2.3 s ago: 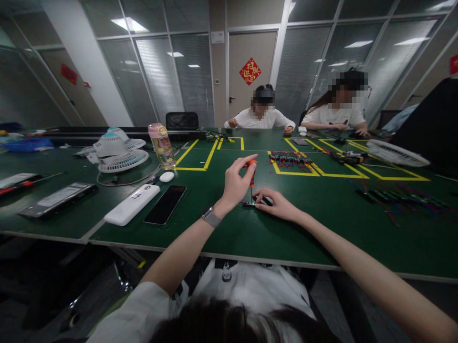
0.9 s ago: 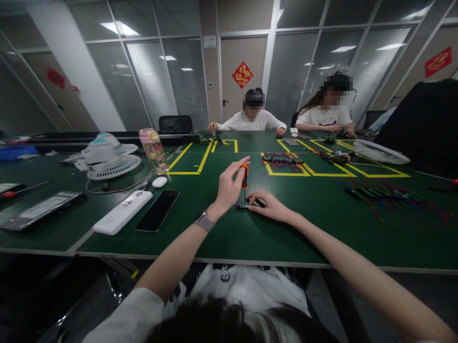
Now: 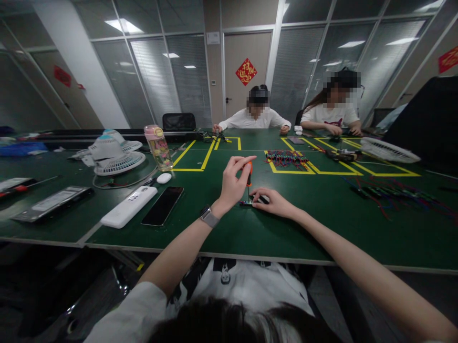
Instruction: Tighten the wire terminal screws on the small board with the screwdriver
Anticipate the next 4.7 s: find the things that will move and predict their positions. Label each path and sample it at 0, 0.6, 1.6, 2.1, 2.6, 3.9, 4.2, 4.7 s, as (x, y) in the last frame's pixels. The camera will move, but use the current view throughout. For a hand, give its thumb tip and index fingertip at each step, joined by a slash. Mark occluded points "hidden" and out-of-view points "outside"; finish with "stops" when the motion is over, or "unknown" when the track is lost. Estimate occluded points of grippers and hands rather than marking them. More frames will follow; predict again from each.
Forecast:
left hand: (249, 165)/(256, 159) (250, 165)/(256, 160) (252, 166)/(256, 161) (251, 165)/(255, 161) (252, 166)/(254, 160) (252, 167)/(257, 159) (253, 168)/(256, 159) (257, 170)/(260, 161)

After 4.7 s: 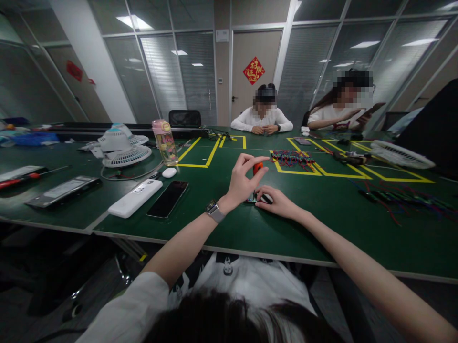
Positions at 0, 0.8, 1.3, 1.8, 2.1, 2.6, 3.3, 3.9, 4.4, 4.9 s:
left hand: (265, 167)/(268, 158) (262, 164)/(265, 153) (260, 163)/(262, 156) (261, 163)/(263, 155) (258, 162)/(263, 153) (261, 164)/(262, 153) (254, 162)/(263, 153) stops

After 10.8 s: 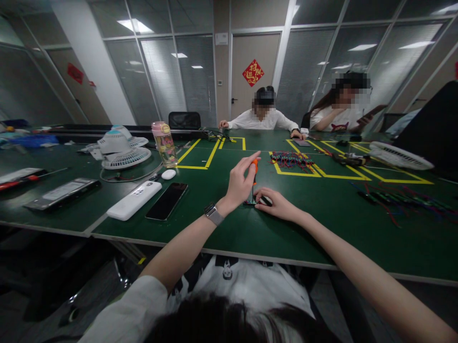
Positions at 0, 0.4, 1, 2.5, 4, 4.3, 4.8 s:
orange-handled screwdriver: (254, 176) (254, 177) (253, 177) (253, 177) (258, 179) (258, 175) (262, 182)
left hand: (255, 164)/(263, 154) (256, 164)/(263, 156) (257, 165)/(262, 155) (254, 164)/(260, 158) (265, 170)/(267, 163) (261, 170)/(267, 161) (272, 181)/(272, 169)

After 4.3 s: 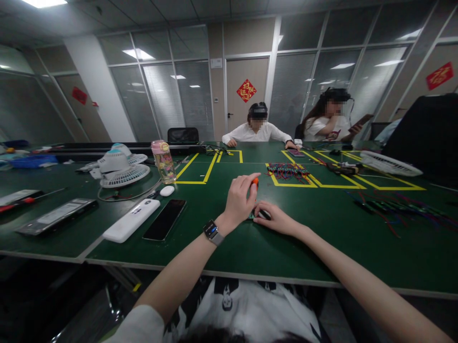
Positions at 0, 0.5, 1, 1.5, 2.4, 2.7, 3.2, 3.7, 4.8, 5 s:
left hand: (257, 185)/(262, 177) (269, 196)/(267, 184) (259, 184)/(260, 177) (254, 181)/(258, 174) (254, 180)/(258, 172) (258, 182)/(258, 177) (253, 180)/(259, 171) (254, 180)/(258, 173) (252, 180)/(259, 171) (258, 182)/(259, 177)

